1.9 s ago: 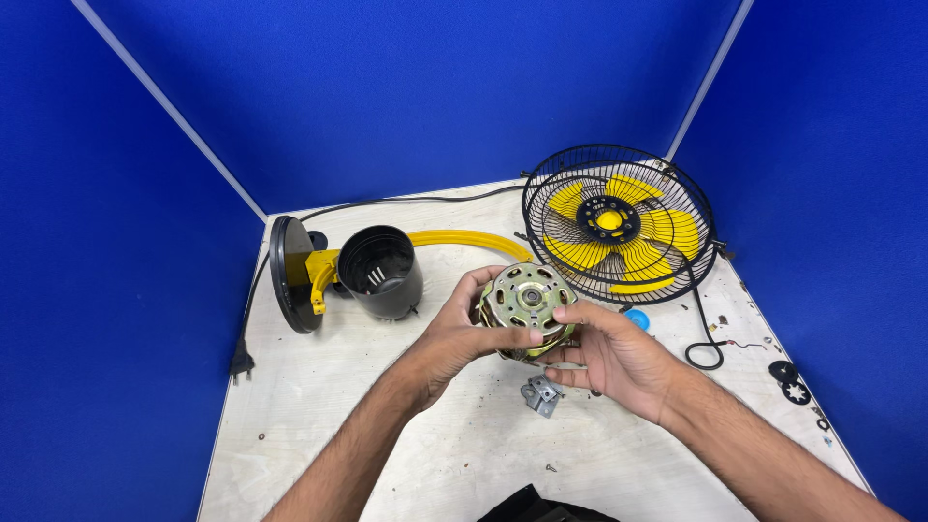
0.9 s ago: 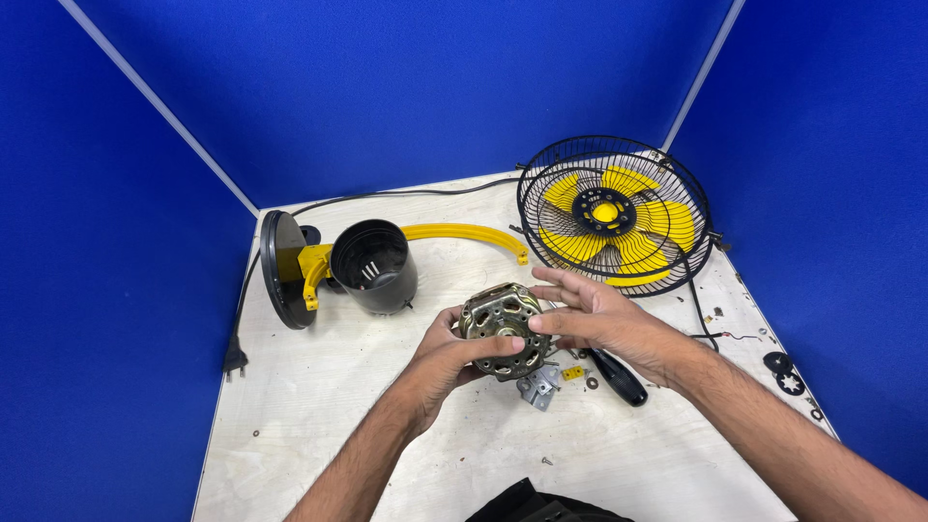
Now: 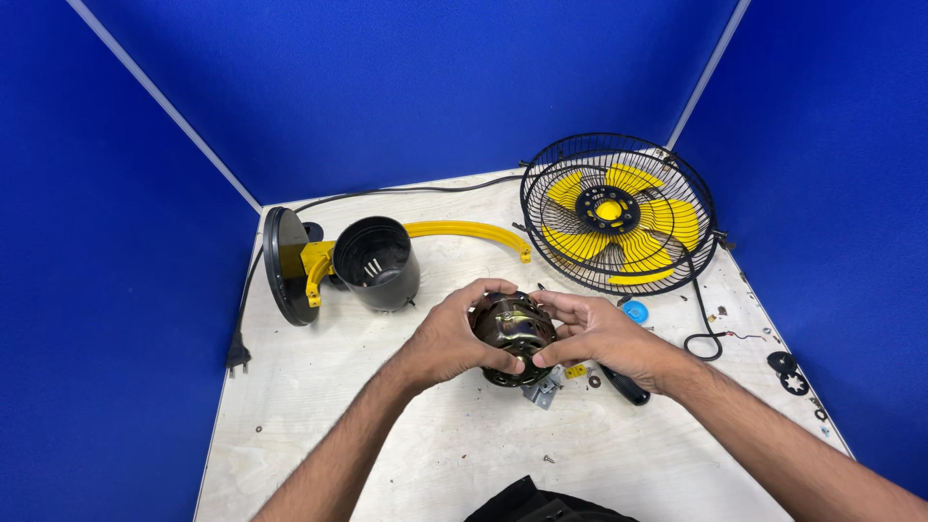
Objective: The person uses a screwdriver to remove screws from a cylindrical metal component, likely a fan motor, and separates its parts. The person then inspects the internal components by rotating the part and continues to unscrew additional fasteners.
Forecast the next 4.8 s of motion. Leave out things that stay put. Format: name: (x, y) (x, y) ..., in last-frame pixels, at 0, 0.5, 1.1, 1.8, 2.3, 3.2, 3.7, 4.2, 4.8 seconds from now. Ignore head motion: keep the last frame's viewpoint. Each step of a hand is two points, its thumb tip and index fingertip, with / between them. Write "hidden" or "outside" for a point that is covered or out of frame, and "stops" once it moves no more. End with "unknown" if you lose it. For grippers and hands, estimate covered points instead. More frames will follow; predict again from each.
cylindrical metal fan motor: (515, 338) (496, 323) (484, 318) stops
black-handled screwdriver: (624, 384) (624, 384) (595, 349) (567, 347) (561, 353) (562, 353) (555, 349) (554, 365) (557, 365)
left hand: (518, 376)/(514, 291) (510, 348)/(487, 292) (497, 327)/(477, 288) (496, 317)/(470, 281) (500, 324)/(477, 284) (501, 327)/(483, 289) stops
right hand: (539, 364)/(536, 298) (574, 321)/(575, 295) (604, 378)/(614, 359) (569, 350)/(564, 371) (563, 341)/(550, 374) (562, 336)/(546, 366) (555, 345)/(551, 375) stops

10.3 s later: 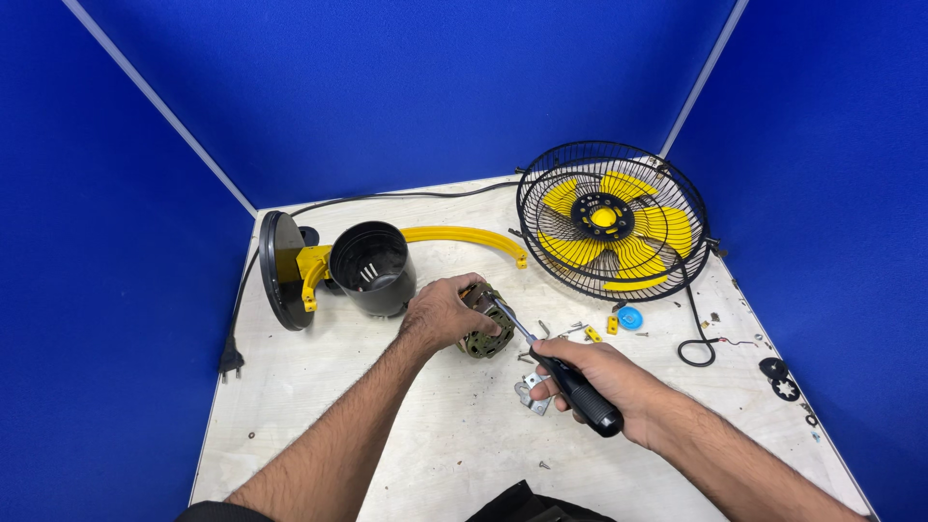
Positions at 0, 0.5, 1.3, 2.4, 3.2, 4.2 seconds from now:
black-handled screwdriver: (560, 370) (562, 368) (563, 372) (562, 370) (563, 367) (543, 304)
right hand: (540, 346)/(541, 376) (540, 348)/(542, 370) (543, 353)/(546, 378) (550, 340)/(541, 372) (549, 343)/(543, 376) (507, 306)/(518, 315)

